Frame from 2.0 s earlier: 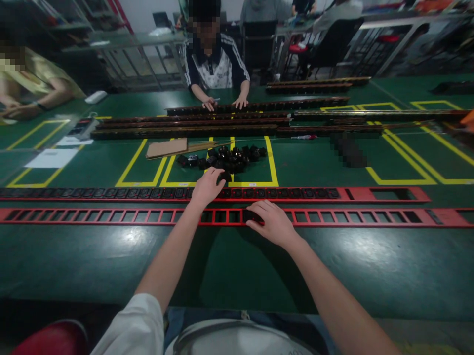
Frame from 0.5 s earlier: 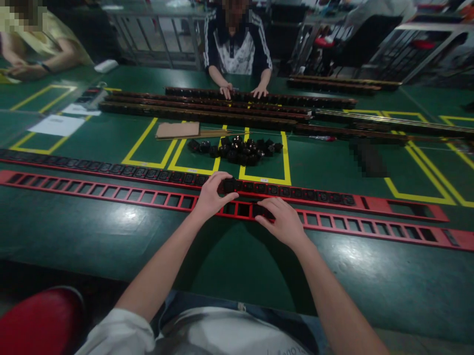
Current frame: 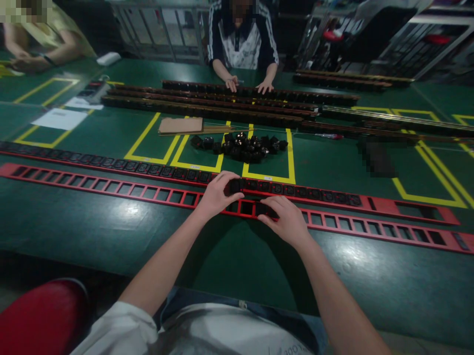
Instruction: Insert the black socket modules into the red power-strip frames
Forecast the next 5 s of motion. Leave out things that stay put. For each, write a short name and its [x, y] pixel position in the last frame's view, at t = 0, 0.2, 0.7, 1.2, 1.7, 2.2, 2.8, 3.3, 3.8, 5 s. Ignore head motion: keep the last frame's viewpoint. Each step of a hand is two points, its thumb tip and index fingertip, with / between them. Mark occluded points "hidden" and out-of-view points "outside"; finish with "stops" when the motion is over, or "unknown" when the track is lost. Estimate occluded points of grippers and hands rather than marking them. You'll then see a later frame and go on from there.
black socket module: [234, 186] [238, 190] [240, 193] [240, 195] [241, 203] [242, 204] [244, 205] stops
left hand: [242, 193]/[240, 179] [245, 198]/[244, 184] [246, 200]/[246, 186] [248, 204]/[245, 189] [251, 211]/[244, 200] [251, 219]/[246, 198] [252, 214]/[247, 200] [254, 215]/[248, 203] [253, 214]/[248, 202] [250, 213]/[249, 203]

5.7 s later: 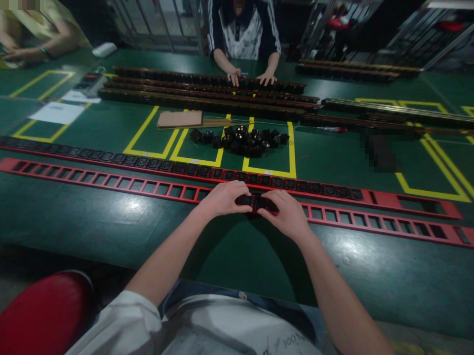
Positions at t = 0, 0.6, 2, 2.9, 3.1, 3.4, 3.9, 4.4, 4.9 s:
black socket module: hidden hidden [235, 167] [235, 173] [237, 176] [238, 180] [267, 195] [274, 199] [282, 204]
left hand: [250, 208]/[249, 198] [247, 163]/[249, 153] [239, 169]/[240, 161] [242, 175]/[243, 168] [242, 177]/[244, 172] [243, 179]/[243, 178] [267, 199]/[276, 188] [272, 206]/[279, 184] [271, 213]/[275, 199]
right hand: [259, 209]/[260, 199] [259, 209]/[261, 199] [258, 208]/[261, 199] [259, 208]/[261, 199] [258, 208]/[261, 198] [259, 208]/[261, 198] [273, 204]/[270, 182] [273, 203]/[276, 192] [283, 210]/[284, 195]

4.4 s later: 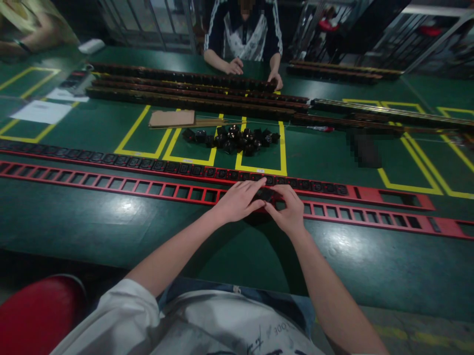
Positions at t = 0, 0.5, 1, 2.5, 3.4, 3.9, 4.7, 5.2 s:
black socket module: [265, 195] [273, 200] [270, 202] [270, 201] [270, 202] [268, 203] stops
left hand: [264, 202]/[270, 181] [263, 209]/[267, 195] [252, 196]/[257, 193] [260, 208]/[261, 205] [261, 208]/[262, 206] [260, 207]/[262, 204] stops
right hand: [265, 200]/[267, 189] [274, 206]/[275, 191] [274, 205]/[273, 190] [273, 206]/[272, 199] [272, 209]/[273, 205] [270, 208]/[267, 202] stops

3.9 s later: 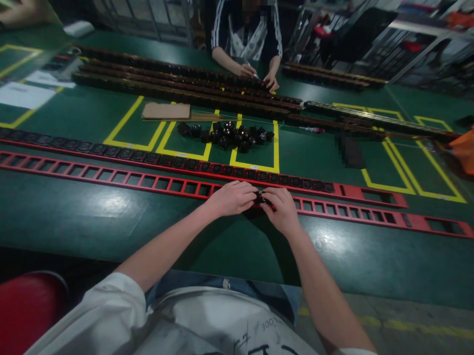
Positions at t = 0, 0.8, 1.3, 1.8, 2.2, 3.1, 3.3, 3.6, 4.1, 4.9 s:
black socket module: hidden hidden hidden hidden hidden [229, 136] [229, 137] [224, 140] [223, 149] [219, 189]
left hand: [253, 200]/[255, 198] [254, 200]/[258, 195] [255, 201]/[258, 197] [254, 200]/[257, 197] [254, 200]/[258, 196] [232, 144]/[233, 130] [231, 143]/[232, 137] [228, 147]/[230, 137] [226, 154]/[228, 144] [226, 187]/[227, 185]

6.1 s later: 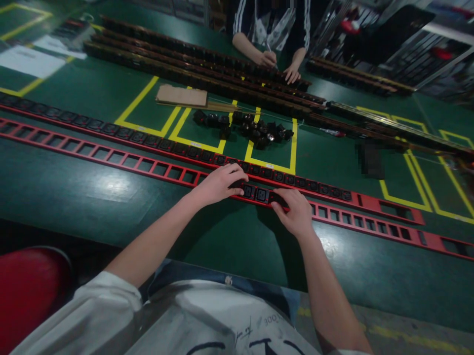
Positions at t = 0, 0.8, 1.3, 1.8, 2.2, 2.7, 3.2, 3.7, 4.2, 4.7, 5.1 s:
red power-strip frame with open slots: [247, 192] [247, 192] [248, 192] [247, 191] [247, 191] [247, 190] [247, 190] [247, 191] [248, 188] [251, 182] [250, 182]
left hand: [242, 191]/[247, 182] [238, 191]/[248, 179] [237, 194]/[245, 184] [237, 195]/[243, 186] [236, 194]/[244, 184] [237, 194]/[244, 184] [236, 195]/[239, 183] [230, 200]/[238, 181] [233, 195]/[238, 178] [237, 189]/[240, 172] [236, 183]/[240, 173]
right hand: [272, 201]/[272, 191] [272, 201]/[272, 192] [271, 201]/[272, 192] [272, 201]/[272, 191] [271, 200]/[272, 191] [272, 200]/[272, 190] [272, 200]/[272, 191] [269, 202]/[272, 191] [269, 202]/[272, 187] [270, 197]/[273, 182] [270, 196]/[273, 182]

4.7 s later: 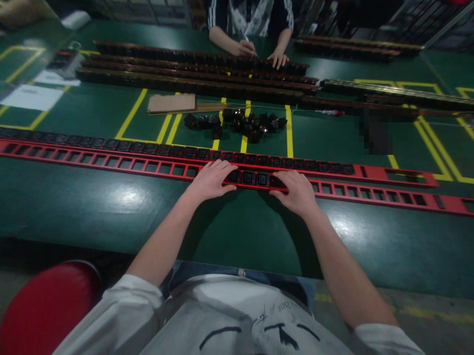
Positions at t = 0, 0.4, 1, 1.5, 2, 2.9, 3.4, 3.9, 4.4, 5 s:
left hand: [235, 187]/[237, 169] [234, 181]/[236, 171] [236, 182]/[236, 171] [237, 182]/[236, 171] [236, 182]/[235, 171] [233, 179]/[235, 172] [241, 182]/[245, 181] [249, 193]/[258, 182] [252, 194]/[260, 181] [242, 183]/[245, 171]

